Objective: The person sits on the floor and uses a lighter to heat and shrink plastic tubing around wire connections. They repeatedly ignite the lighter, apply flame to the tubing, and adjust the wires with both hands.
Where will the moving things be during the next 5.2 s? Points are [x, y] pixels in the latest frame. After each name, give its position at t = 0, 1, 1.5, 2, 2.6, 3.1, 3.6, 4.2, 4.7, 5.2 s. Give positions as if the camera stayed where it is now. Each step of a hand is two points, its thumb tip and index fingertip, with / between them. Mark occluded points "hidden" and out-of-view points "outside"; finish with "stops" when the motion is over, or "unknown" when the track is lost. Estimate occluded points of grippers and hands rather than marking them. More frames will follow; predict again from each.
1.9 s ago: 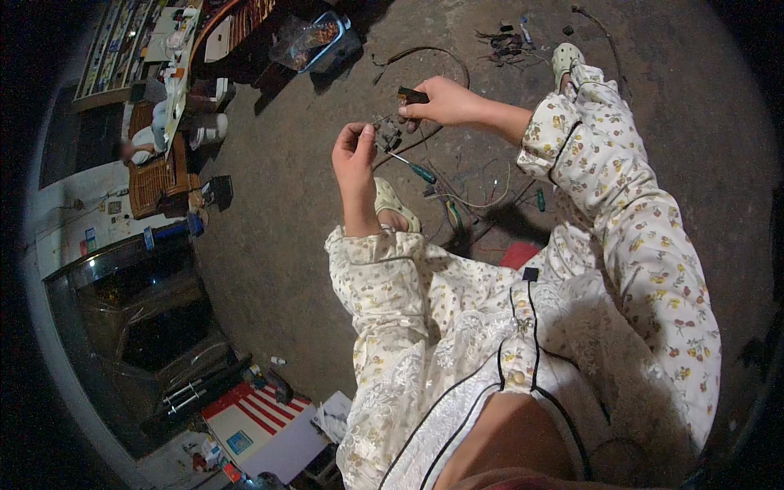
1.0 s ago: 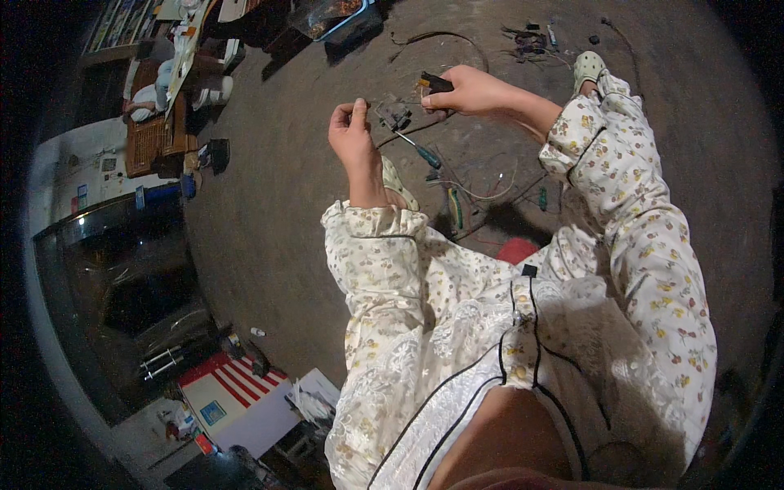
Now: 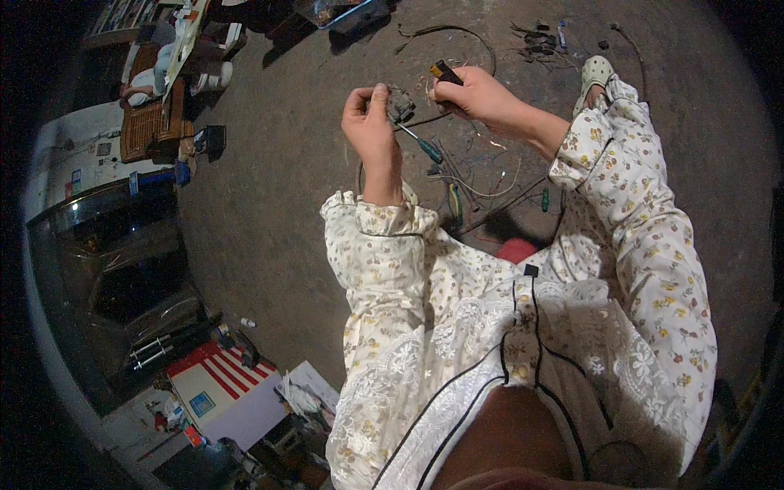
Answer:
black and yellow lighter: [447, 75] [449, 80] [448, 92] [456, 83] [445, 92] [435, 101] [453, 82] [449, 75] [472, 59] [454, 81]
thin insulated copper wire: [407, 88] [375, 89] [376, 90] [359, 93] [326, 97] [374, 68] [407, 60] [385, 90] [411, 76] [419, 59]
left hand: [382, 86]/[383, 95] [353, 87]/[356, 96] [355, 82]/[355, 90] [327, 93]/[332, 98] [305, 108]/[311, 110] [319, 94]/[323, 94] [339, 97]/[344, 100] [352, 99]/[339, 97] [393, 98]/[392, 93] [400, 89]/[409, 84]
right hand: [433, 92]/[443, 105] [434, 96]/[446, 112] [428, 108]/[444, 122] [433, 93]/[435, 109] [449, 56]/[450, 82] [434, 85]/[442, 118] [454, 55]/[439, 85] [431, 96]/[444, 104] [458, 34]/[451, 61] [447, 60]/[461, 96]

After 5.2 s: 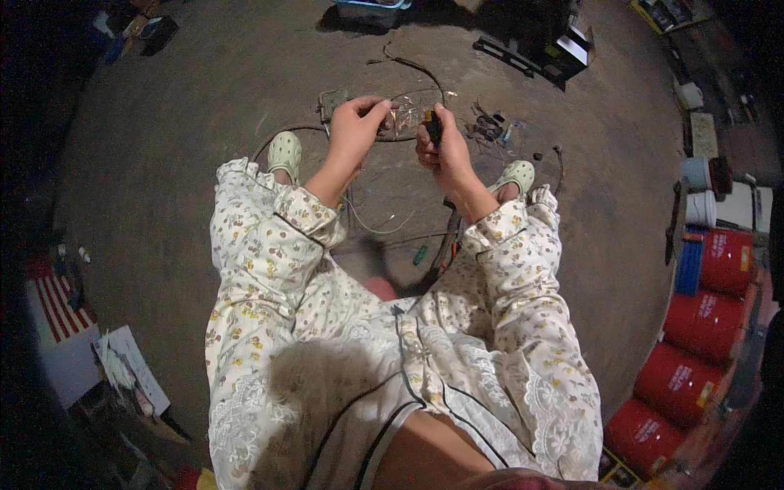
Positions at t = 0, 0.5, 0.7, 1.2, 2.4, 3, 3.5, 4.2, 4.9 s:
black and yellow lighter: [432, 126] [440, 119] [444, 117] [465, 115] [437, 118] [439, 116] [442, 133] [431, 128] [448, 123]
thin insulated copper wire: [419, 92] [452, 102] [455, 99] [449, 99] [423, 112] [418, 107] [421, 107] [444, 112] [450, 107]
left hand: [387, 104]/[393, 104] [420, 108]/[421, 112] [421, 109]/[421, 111] [416, 106]/[419, 111] [414, 117]/[415, 116] [403, 110]/[405, 102] [395, 110]/[406, 116] [413, 114]/[421, 120] [412, 115]/[420, 120]
right hand: [439, 107]/[430, 140] [452, 103]/[435, 130] [455, 104]/[442, 129] [476, 105]/[459, 127] [434, 127]/[435, 109] [435, 126]/[436, 116] [449, 112]/[443, 140] [442, 114]/[427, 141] [461, 109]/[444, 132]

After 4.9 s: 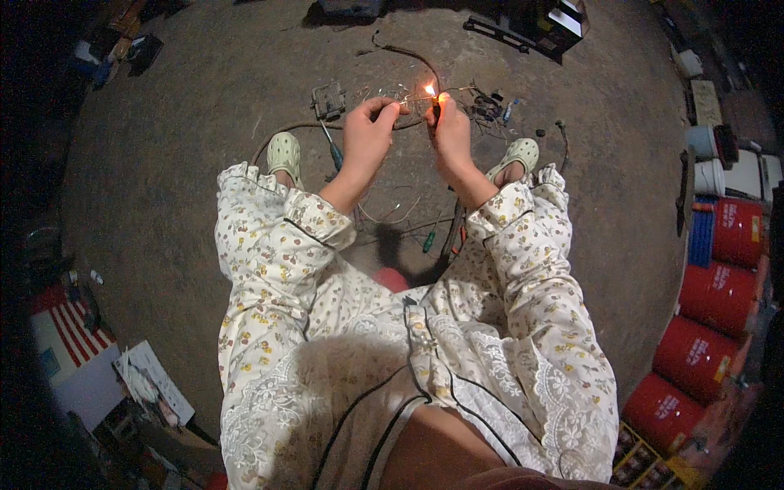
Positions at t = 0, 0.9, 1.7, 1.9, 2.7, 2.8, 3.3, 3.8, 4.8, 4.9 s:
black and yellow lighter: [435, 111] [445, 107] [421, 112] [414, 118] [426, 109] [430, 107] [430, 107] [429, 98] [418, 103] [418, 106]
thin insulated copper wire: [434, 94] [424, 95] [426, 93] [411, 97] [402, 108] [404, 106] [391, 100] [400, 95] [381, 88] [380, 87]
left hand: [395, 107]/[404, 111] [384, 102]/[394, 106] [396, 101]/[405, 105] [391, 100]/[397, 104] [392, 103]/[390, 99] [392, 101]/[389, 97] [372, 86]/[373, 82] [388, 84]/[389, 78] [361, 65]/[365, 63] [362, 65]/[361, 62]
right hand: [446, 95]/[432, 121] [455, 95]/[437, 113] [432, 98]/[414, 126] [425, 92]/[404, 122] [415, 122]/[421, 112] [414, 119]/[419, 113] [411, 117]/[419, 131] [407, 103]/[408, 116] [393, 109]/[397, 118] [394, 111]/[397, 121]

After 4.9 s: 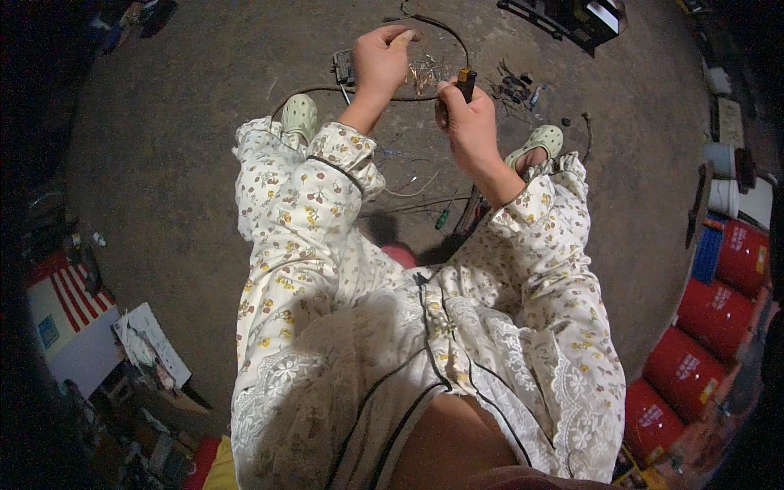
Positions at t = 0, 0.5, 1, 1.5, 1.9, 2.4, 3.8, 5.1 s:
black and yellow lighter: [467, 85] [462, 103] [488, 89] [454, 98] [464, 86] [474, 84] [507, 77] [449, 89]
thin insulated copper wire: [429, 59] [428, 64] [428, 70] [426, 78] [433, 77] [442, 73] [446, 57] [463, 65]
left hand: [412, 33]/[410, 30] [373, 35]/[372, 34] [393, 64]/[399, 65] [412, 66]/[411, 62] [421, 65]/[422, 62] [427, 54]/[428, 52] [414, 69]/[419, 72] [436, 73]/[435, 81]
right hand: [441, 85]/[443, 95] [437, 106]/[438, 121] [479, 79]/[450, 88] [443, 87]/[427, 102] [442, 87]/[445, 103] [452, 85]/[453, 99] [504, 68]/[495, 85] [462, 71]/[445, 99]

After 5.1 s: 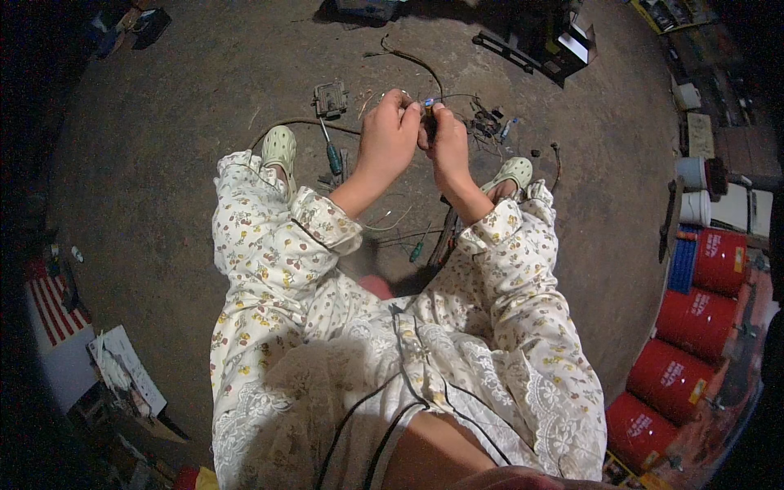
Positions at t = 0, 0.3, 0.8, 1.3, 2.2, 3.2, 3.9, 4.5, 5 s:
black and yellow lighter: [429, 121] [434, 118] [448, 116] [466, 114] [452, 118] [462, 121] [444, 124] [451, 117] [448, 116]
thin insulated copper wire: [443, 98] [445, 98] [446, 99] [448, 96] [443, 100] [439, 105] [421, 120] [423, 116] [413, 109]
left hand: [417, 106]/[415, 113] [417, 109]/[414, 114] [418, 107]/[415, 114] [416, 107]/[414, 114] [417, 109]/[413, 118] [415, 111]/[409, 114] [415, 121]/[407, 114] [416, 112]/[412, 107] [402, 95]/[396, 91]
right hand: [441, 103]/[425, 131] [447, 103]/[428, 130] [461, 104]/[441, 126] [477, 106]/[455, 118] [463, 108]/[441, 125] [474, 111]/[453, 129] [433, 132]/[439, 120] [429, 122]/[431, 138] [425, 122]/[428, 136]

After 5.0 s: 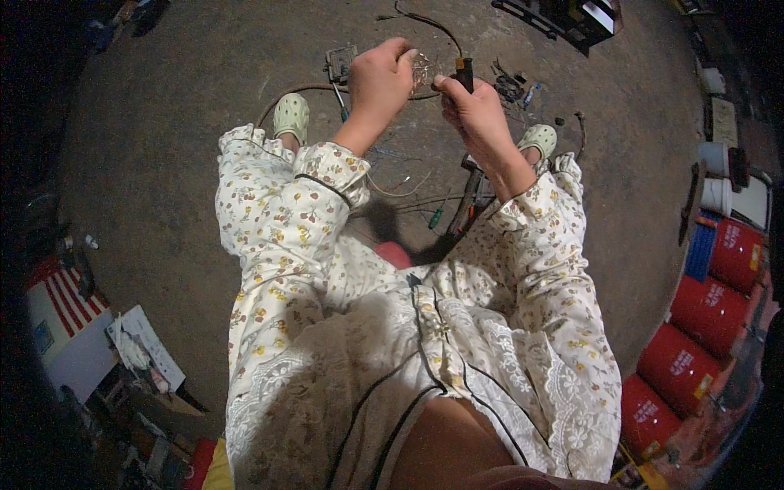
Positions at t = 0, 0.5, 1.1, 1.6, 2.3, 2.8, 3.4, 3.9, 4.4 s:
black and yellow lighter: [464, 75] [562, 77] [425, 90] [454, 81] [469, 83] [497, 54] [432, 62] [421, 58] [429, 59]
thin insulated copper wire: [426, 67] [389, 55] [396, 68] [423, 84] [428, 89] [448, 54] [424, 25] [429, 34] [431, 36]
left hand: [414, 53]/[407, 49] [379, 54]/[384, 61] [389, 49]/[400, 50] [420, 85]/[418, 75] [414, 78]/[413, 74] [414, 57]/[417, 57] [379, 37]/[381, 36] [391, 45]/[390, 41] [393, 46]/[391, 42]
right hand: [439, 81]/[443, 95] [557, 75]/[564, 67] [410, 100]/[418, 77] [432, 87]/[434, 99] [446, 96]/[448, 103] [481, 52]/[482, 65] [443, 42]/[426, 68] [437, 39]/[417, 65] [445, 41]/[423, 63]

